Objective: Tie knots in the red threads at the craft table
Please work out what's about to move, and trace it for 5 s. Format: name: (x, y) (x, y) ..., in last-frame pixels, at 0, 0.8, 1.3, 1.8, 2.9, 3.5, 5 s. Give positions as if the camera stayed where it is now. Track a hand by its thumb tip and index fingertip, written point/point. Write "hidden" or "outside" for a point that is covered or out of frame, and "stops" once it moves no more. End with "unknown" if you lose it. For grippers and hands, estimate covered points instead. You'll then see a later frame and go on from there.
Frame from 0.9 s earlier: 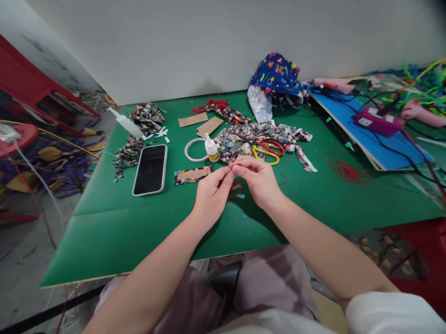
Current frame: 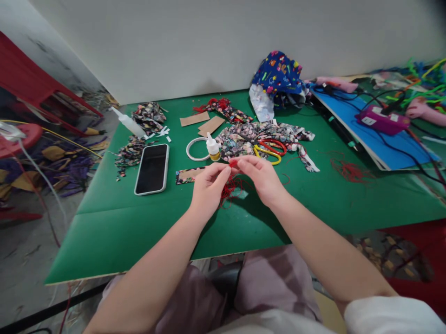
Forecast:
red thread bundle: (233, 165) (233, 165) (234, 166) (225, 190) (239, 173) (239, 173) (241, 175)
left hand: (231, 168)/(235, 171) (230, 170)/(233, 172) (230, 170)/(233, 173) (229, 169)/(233, 172) (237, 176)/(241, 181) (236, 177)/(241, 182) (238, 178)/(242, 185)

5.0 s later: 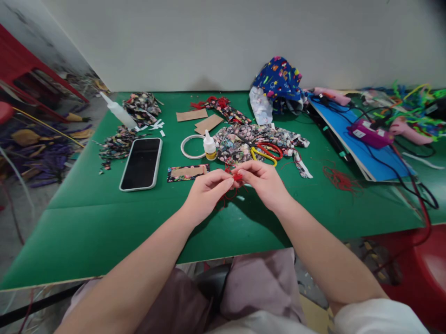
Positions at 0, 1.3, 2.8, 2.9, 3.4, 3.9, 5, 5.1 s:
left hand: (235, 180)/(238, 187) (235, 181)/(238, 188) (231, 177)/(234, 182) stops

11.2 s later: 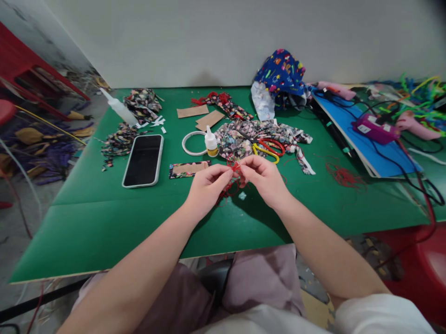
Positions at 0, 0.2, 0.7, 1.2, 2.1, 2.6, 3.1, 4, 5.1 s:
right hand: (240, 168)/(239, 170) (240, 168)/(239, 170) (240, 167)/(239, 169) (241, 166)/(239, 167) (239, 169)/(238, 169) (240, 167)/(240, 171) (241, 166)/(241, 170) (234, 173)/(231, 168) (235, 176)/(234, 172)

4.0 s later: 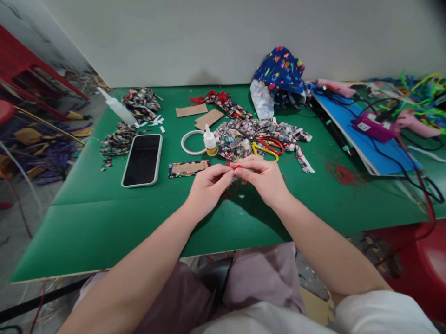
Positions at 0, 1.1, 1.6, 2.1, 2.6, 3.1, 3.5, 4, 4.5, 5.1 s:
red thread bundle: (234, 171) (235, 172) (234, 173) (236, 174) (237, 175) (237, 173) (239, 169) (233, 170) (223, 175) (206, 158)
left hand: (234, 173)/(237, 177) (236, 175)/(239, 180) (237, 175)/(240, 180) (237, 176)/(240, 181) (238, 174)/(240, 181) (236, 173)/(238, 181) (234, 173)/(235, 182) (218, 183)/(215, 192) (213, 180)/(216, 157) (207, 162)/(215, 160)
right hand: (233, 172)/(230, 166) (234, 175)/(233, 170) (233, 173)/(237, 171) (234, 174)/(238, 171) (235, 172)/(241, 171) (238, 165)/(244, 167) (249, 156)/(256, 158) (253, 152)/(260, 155) (230, 167)/(236, 169) (205, 157)/(214, 158)

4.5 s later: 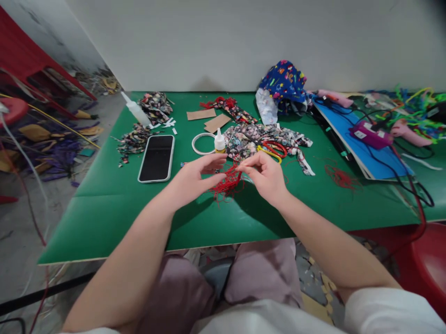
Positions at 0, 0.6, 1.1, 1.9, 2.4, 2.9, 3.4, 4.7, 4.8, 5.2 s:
red thread bundle: (233, 173) (220, 157) (222, 157) (218, 156) (219, 159) (220, 160) (220, 161) (228, 160) (230, 160) (234, 160)
left hand: (225, 176)/(227, 156) (221, 160)/(227, 159) (223, 159)/(224, 161) (219, 159)/(219, 162) (222, 161)/(223, 162) (224, 161)/(225, 164) (224, 162)/(224, 164) (228, 165)/(228, 168) (227, 165)/(229, 167) (228, 169)/(230, 176)
right hand: (241, 166)/(246, 168) (219, 155)/(227, 157) (220, 153)/(230, 158) (217, 162)/(215, 154) (220, 160)/(223, 157) (221, 160)/(228, 161) (219, 161)/(228, 162) (229, 146)/(234, 151) (232, 144)/(236, 148) (246, 134)/(250, 141)

